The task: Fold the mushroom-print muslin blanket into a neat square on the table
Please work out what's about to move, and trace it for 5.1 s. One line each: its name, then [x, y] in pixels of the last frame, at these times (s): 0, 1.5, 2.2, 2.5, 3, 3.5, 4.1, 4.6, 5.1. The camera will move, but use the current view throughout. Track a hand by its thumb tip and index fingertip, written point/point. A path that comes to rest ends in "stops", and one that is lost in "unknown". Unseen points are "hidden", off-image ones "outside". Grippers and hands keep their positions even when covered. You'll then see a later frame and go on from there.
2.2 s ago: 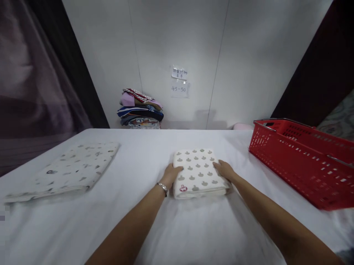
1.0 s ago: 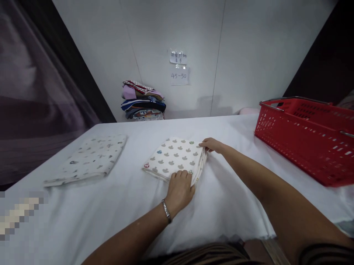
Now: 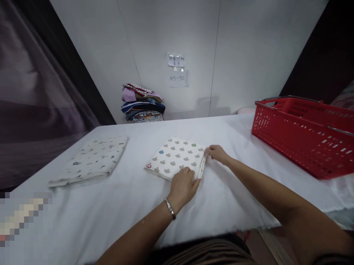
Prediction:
left hand: [198, 179]/[193, 179] [195, 168]/[195, 169] [197, 172]/[198, 165] [197, 172]/[199, 164] [196, 171]/[199, 165] [200, 170]/[200, 163] [201, 169]/[198, 168] [198, 166]/[197, 168] [197, 166]/[198, 170]
right hand: [206, 150]/[208, 154] [201, 162]/[206, 164] [202, 163]/[208, 167] [201, 160]/[206, 163] [203, 156]/[207, 158] [208, 153]/[212, 155] [206, 151]/[209, 154] [205, 154]/[208, 158] [203, 160]/[206, 163]

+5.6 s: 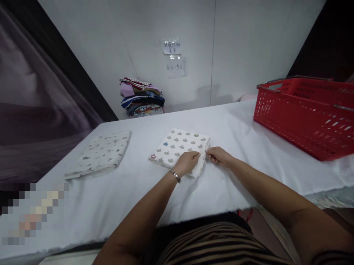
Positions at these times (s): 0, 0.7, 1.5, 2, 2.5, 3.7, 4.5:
left hand: [198, 156]/[202, 159] [198, 166]/[201, 158] [202, 172]/[202, 162] [197, 148]/[196, 141] [199, 148]/[198, 142] [202, 143]/[202, 136] [204, 150]/[204, 143]
right hand: [204, 152]/[209, 155] [202, 162]/[206, 166] [207, 143]/[209, 143] [207, 143]/[208, 144] [206, 140]/[208, 142] [207, 138]/[210, 141] [198, 141]/[196, 135]

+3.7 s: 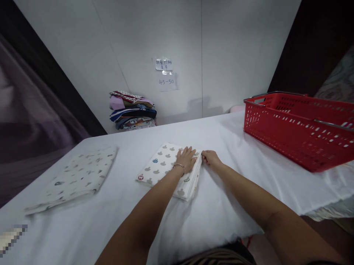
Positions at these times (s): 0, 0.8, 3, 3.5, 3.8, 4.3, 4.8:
left hand: [196, 158]/[195, 150] [198, 167]/[198, 158] [150, 152]/[146, 151] [154, 181]/[148, 191] [157, 188]/[153, 194] [159, 195]/[152, 199] [159, 169]/[151, 163]
right hand: [201, 152]/[204, 155] [191, 157]/[189, 150] [188, 166]/[194, 157] [188, 163]/[194, 164] [190, 164]/[196, 166] [183, 164]/[184, 153] [178, 168]/[177, 159]

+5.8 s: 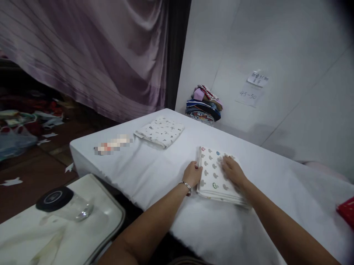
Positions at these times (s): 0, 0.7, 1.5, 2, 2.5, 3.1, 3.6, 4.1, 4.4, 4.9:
mushroom-print muslin blanket: [220, 176] [221, 174] [222, 176] [222, 174] [222, 174] [223, 175] [222, 175] [209, 171] [216, 174] [217, 175]
left hand: [201, 167]/[198, 163] [203, 175]/[202, 173] [198, 173]/[199, 174] [202, 170]/[201, 174] [201, 174]/[201, 174] [205, 172]/[199, 174] [203, 170]/[196, 166] [192, 158]/[189, 154] [207, 170]/[206, 165] [208, 191]/[212, 188]
right hand: [223, 163]/[221, 159] [206, 194]/[206, 177] [209, 195]/[202, 183] [206, 187]/[206, 183] [208, 182]/[207, 187] [212, 193]/[207, 192] [245, 184]/[247, 181] [236, 196]/[240, 186] [236, 198]/[236, 194] [227, 204]/[223, 201]

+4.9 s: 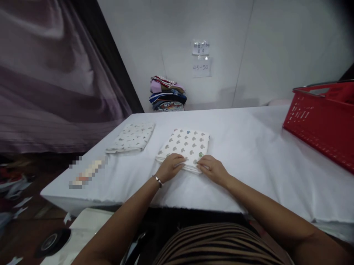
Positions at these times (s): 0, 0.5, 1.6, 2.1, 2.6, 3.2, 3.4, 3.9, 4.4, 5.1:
left hand: [184, 164]/[187, 161] [183, 164]/[185, 164] [177, 163]/[179, 161] [171, 163]/[175, 163] [166, 163]/[170, 164] [164, 162]/[167, 162] [163, 161]/[167, 161] [162, 161]/[165, 160] [162, 162]/[165, 162] [159, 163]/[168, 159]
right hand: [199, 166]/[197, 165] [196, 168]/[193, 167] [191, 167]/[192, 169] [190, 170]/[189, 169] [189, 169]/[190, 171] [188, 168]/[189, 169] [189, 168]/[189, 170] [189, 168]/[188, 169] [189, 170]/[189, 172] [199, 174]/[186, 168]

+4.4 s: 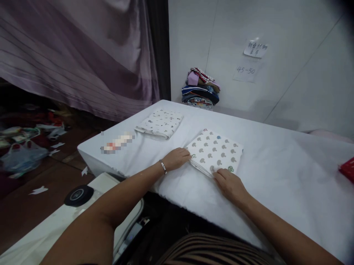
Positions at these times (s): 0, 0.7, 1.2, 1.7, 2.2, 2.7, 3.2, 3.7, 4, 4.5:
mushroom-print muslin blanket: [215, 153] [213, 153] [213, 153] [213, 151] [214, 151] [222, 128] [232, 145] [236, 149] stops
left hand: [188, 158]/[190, 159] [185, 157]/[194, 157] [185, 155]/[194, 154] [189, 154]/[182, 146] [190, 146]/[197, 150] [230, 108]/[224, 105] [254, 169]/[257, 162] [231, 162]/[233, 159] [221, 163]/[221, 162] [222, 160]/[220, 163]
right hand: [217, 177]/[215, 179] [224, 185]/[212, 174] [222, 182]/[212, 170] [217, 176]/[206, 164] [221, 175]/[212, 156] [233, 127]/[234, 117] [244, 176]/[247, 169] [254, 183]/[248, 178] [263, 173]/[259, 168] [264, 172]/[258, 171]

